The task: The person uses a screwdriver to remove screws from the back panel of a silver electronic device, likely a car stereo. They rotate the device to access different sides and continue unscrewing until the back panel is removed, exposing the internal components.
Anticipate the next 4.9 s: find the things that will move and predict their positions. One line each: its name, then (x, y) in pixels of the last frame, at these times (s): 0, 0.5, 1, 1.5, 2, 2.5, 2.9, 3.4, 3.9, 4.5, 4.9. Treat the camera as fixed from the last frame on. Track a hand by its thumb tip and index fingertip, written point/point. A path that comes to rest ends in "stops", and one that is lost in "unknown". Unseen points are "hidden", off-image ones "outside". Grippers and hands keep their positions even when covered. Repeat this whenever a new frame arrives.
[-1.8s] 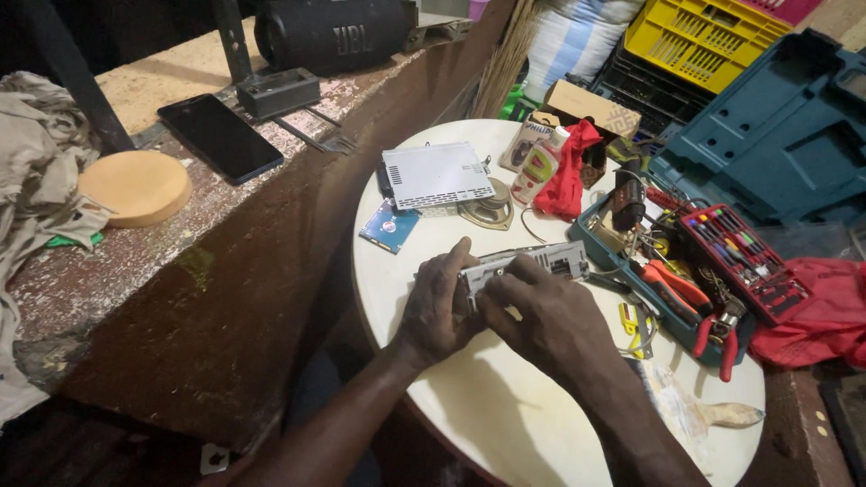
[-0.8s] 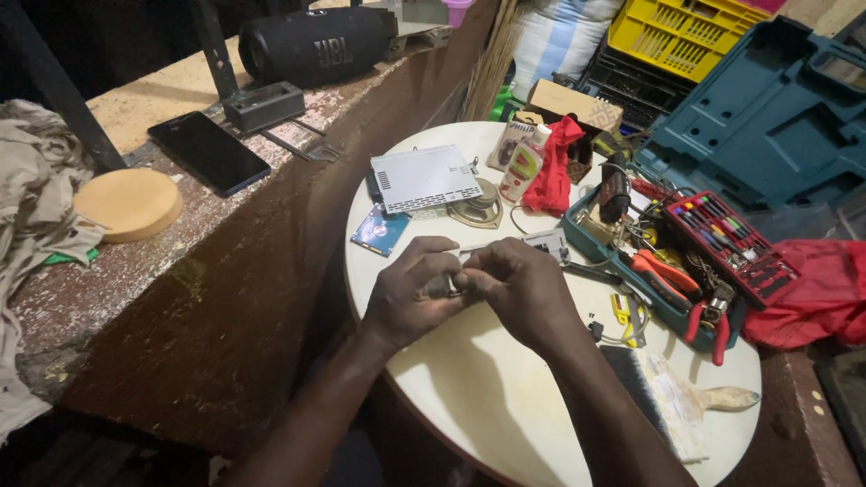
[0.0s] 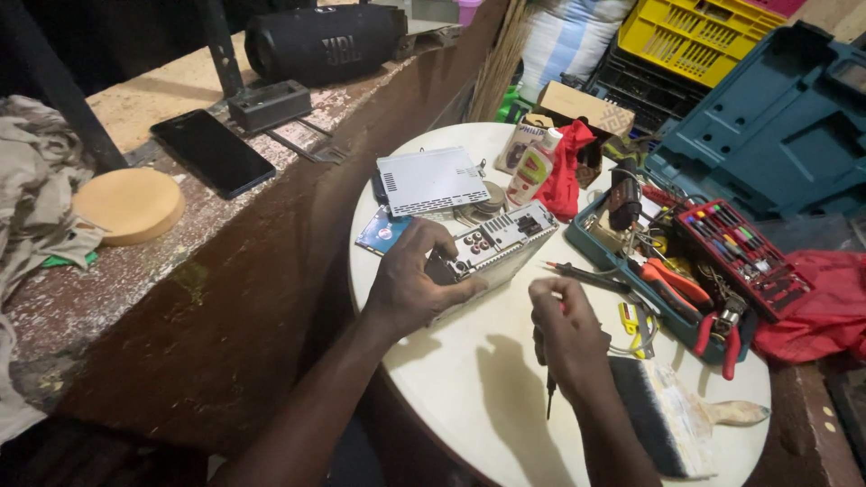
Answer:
silver car stereo: (494, 252) (492, 262) (485, 263) (479, 265) (478, 267) (479, 268) (477, 268) (479, 271) (485, 271) stops
small red and black screwdriver: (555, 354) (603, 321) (552, 257) (502, 258) (505, 256) (502, 257) (493, 254) (495, 240) (500, 244) (497, 250) (505, 249)
left hand: (479, 284)/(450, 257) (470, 305)/(472, 265) (459, 296)/(469, 276) (453, 290)/(470, 273) (458, 292)/(470, 275) (458, 289)/(471, 273) (456, 289)/(472, 275) (458, 286)/(472, 243) (483, 320)/(465, 248) (493, 311)/(465, 258) (493, 310)/(467, 257)
right hand: (534, 288)/(533, 284) (594, 276)/(574, 272) (561, 246)/(596, 202) (515, 236)/(534, 191) (512, 237)/(530, 196) (511, 237)/(528, 199) (497, 233)/(513, 184) (505, 218)/(497, 183) (506, 232)/(504, 186) (478, 225)/(498, 187) (492, 227)/(501, 218)

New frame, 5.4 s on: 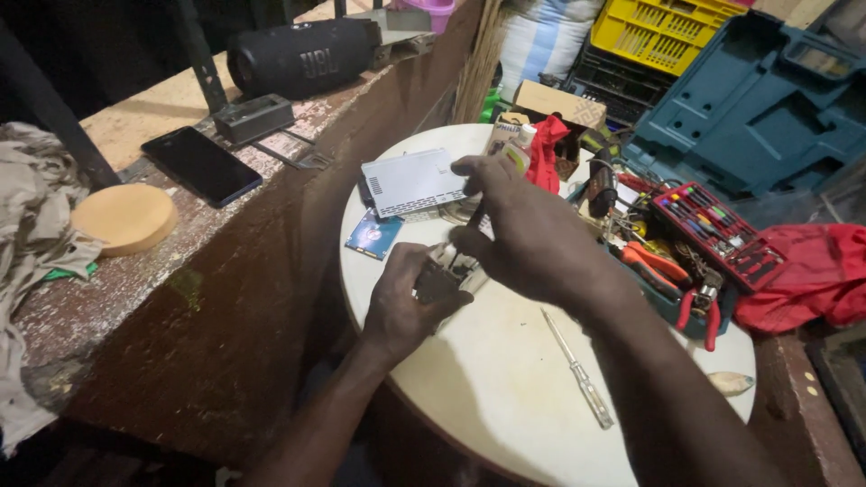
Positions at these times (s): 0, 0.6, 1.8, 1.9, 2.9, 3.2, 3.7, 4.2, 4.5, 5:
silver car stereo: (460, 265) (456, 266) (453, 268) (460, 264) (469, 252) (471, 252) (468, 254) (468, 253) (498, 273) (503, 298)
small red and black screwdriver: (475, 221) (470, 221) (457, 245) (462, 244) (485, 220) (478, 220) (466, 222) (478, 213) (514, 250) (559, 365)
left hand: (470, 296)/(440, 256) (467, 296)/(439, 260) (468, 300)/(437, 256) (468, 297)/(440, 250) (479, 280)/(444, 229) (480, 279)/(444, 230) (479, 281)/(445, 235) (480, 279)/(444, 230) (504, 302)/(483, 250) (500, 365)/(500, 299)
right hand: (464, 242)/(457, 175) (457, 237)/(451, 185) (452, 226)/(448, 186) (457, 228)/(452, 183) (498, 212)/(494, 174) (486, 204)/(476, 169) (471, 194)/(461, 163) (474, 213)/(472, 182) (525, 250)/(528, 234) (567, 388)/(572, 370)

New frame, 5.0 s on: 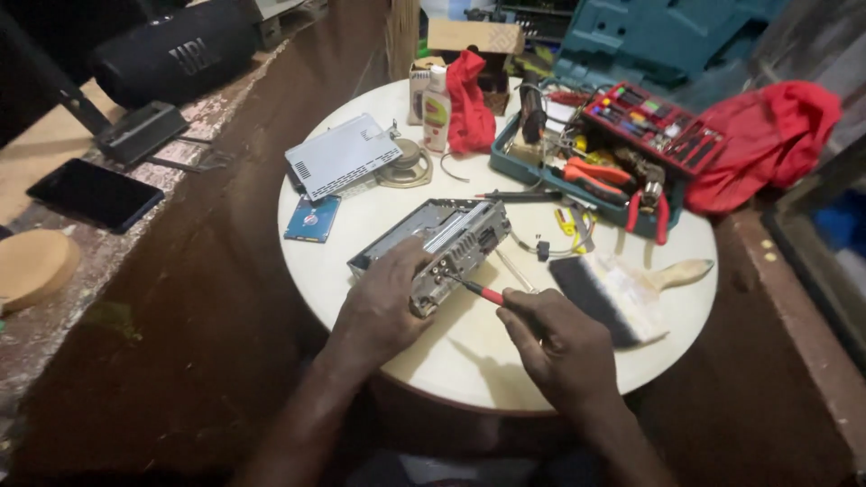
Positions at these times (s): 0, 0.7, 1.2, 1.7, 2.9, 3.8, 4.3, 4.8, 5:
small red and black screwdriver: (492, 296) (477, 308) (479, 334) (477, 333) (481, 341) (483, 340) (485, 338) (484, 340) (470, 329)
left hand: (446, 312)/(425, 248) (430, 309)/(437, 277) (440, 314)/(439, 300) (439, 311)/(443, 296) stops
right hand: (503, 316)/(505, 298) (487, 324)/(484, 311) (484, 339)/(484, 335) (487, 326)/(490, 350) (470, 341)/(479, 330) (475, 347)/(485, 331) (472, 341)/(487, 328) (475, 345)/(482, 327) (473, 334)/(477, 337)

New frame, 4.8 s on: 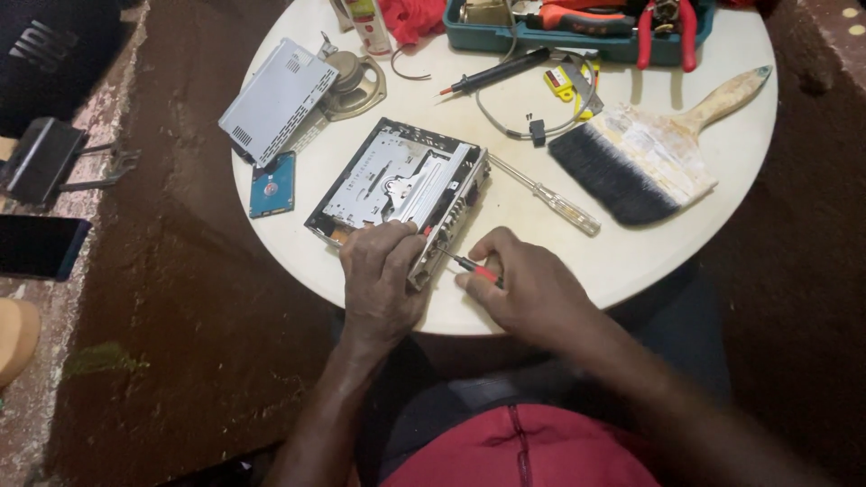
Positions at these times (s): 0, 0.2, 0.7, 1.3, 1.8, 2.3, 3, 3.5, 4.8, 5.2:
silver car stereo: (401, 193) (400, 194) (400, 192) (397, 193) (398, 195) (396, 196) (379, 201) (379, 197) stops
small red and black screwdriver: (483, 272) (465, 263) (464, 258) (458, 259) (465, 263) (464, 264) (532, 230) (562, 219) (480, 247) (477, 247)
left hand: (429, 257)/(425, 238) (426, 258)/(426, 240) (426, 257)/(423, 244) (425, 259)/(418, 252) (420, 257)/(416, 257) (430, 259)/(420, 255) (357, 286)/(369, 251) (383, 270)/(373, 240) (415, 243)/(423, 215) (411, 245)/(422, 220)
right hand: (473, 282)/(479, 256) (467, 269)/(477, 268) (462, 271)/(476, 265) (463, 261)/(475, 268) (462, 271)/(473, 264) (474, 266)/(474, 272) (534, 240)/(532, 230) (549, 232)/(547, 229) (469, 251)/(468, 231) (469, 250)/(468, 232)

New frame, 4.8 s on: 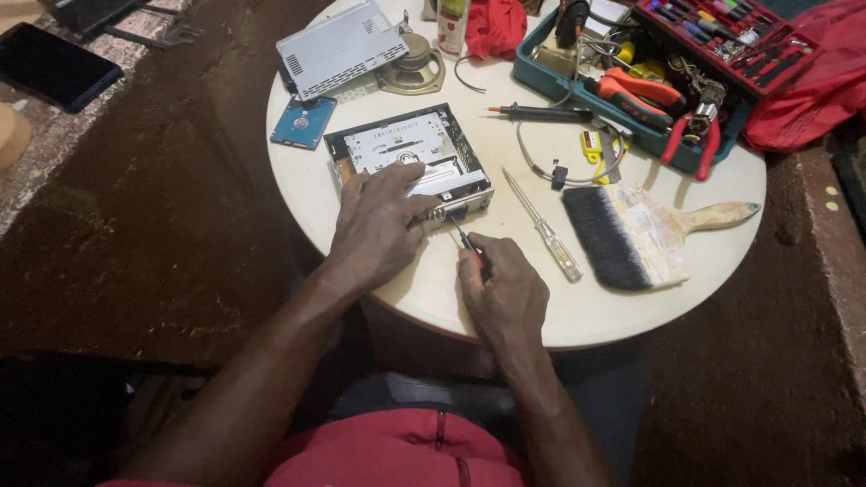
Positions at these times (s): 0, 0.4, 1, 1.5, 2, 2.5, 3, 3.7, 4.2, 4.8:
silver car stereo: (407, 164) (406, 163) (406, 163) (405, 169) (390, 146) (387, 136) (385, 121) (388, 114) (379, 118) (387, 120)
small red and black screwdriver: (475, 253) (473, 252) (465, 241) (537, 248) (541, 266) (525, 269) (519, 271) (489, 139) (468, 123) (467, 112)
left hand: (422, 225)/(438, 204) (417, 225)/(436, 207) (418, 224)/(437, 208) (407, 200)/(416, 193) (383, 141)/(403, 136) (381, 119)/(405, 121) (378, 92)/(394, 101) (381, 97)/(390, 96) (303, 118)/(337, 45) (356, 159)/(333, 101)
right hand: (465, 251)/(470, 235) (466, 251)/(470, 236) (467, 243)/(467, 239) (528, 267)/(536, 244) (525, 266)/(522, 253) (506, 267)/(502, 266) (500, 270)/(501, 265) (471, 138)/(487, 91) (452, 134)/(467, 92) (455, 123)/(469, 80)

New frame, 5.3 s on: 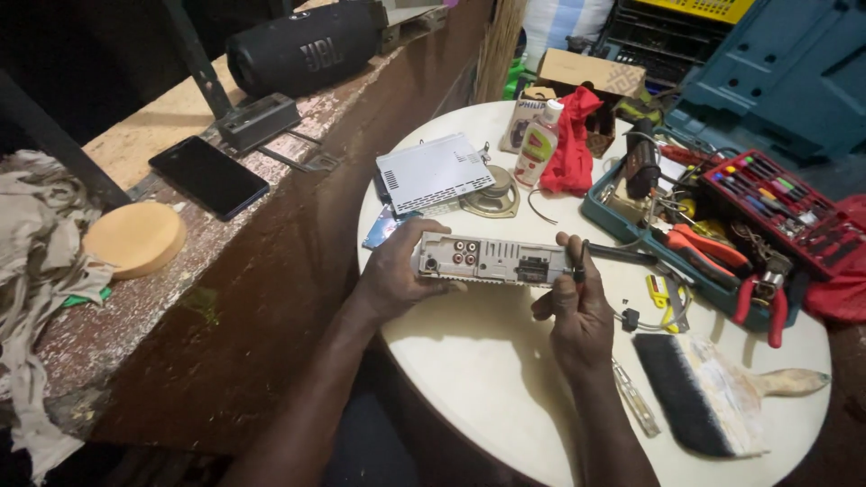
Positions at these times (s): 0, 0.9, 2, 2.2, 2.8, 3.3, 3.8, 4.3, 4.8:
silver car stereo: (497, 260) (539, 312) (500, 275) (496, 271) (486, 285) (489, 282) (493, 295) (501, 301) (501, 305)
small red and black screwdriver: (576, 266) (650, 307) (574, 335) (568, 325) (578, 334) (595, 337) (606, 367) (595, 355) (594, 352)
left hand: (460, 291)/(445, 231) (603, 371)/(574, 299) (524, 318)/(547, 246) (521, 311)/(504, 231) (485, 314)/(485, 250) (491, 314)/(482, 236) (492, 345)/(482, 298) (486, 366)/(478, 339) (465, 352)/(455, 343)
right hand: (567, 278)/(579, 238) (632, 307)/(624, 292) (569, 340)/(565, 325) (566, 336)/(564, 334) (573, 346)/(580, 349) (594, 348)/(578, 329) (595, 363)/(588, 357) (586, 370)/(583, 369) (591, 361)/(590, 357)

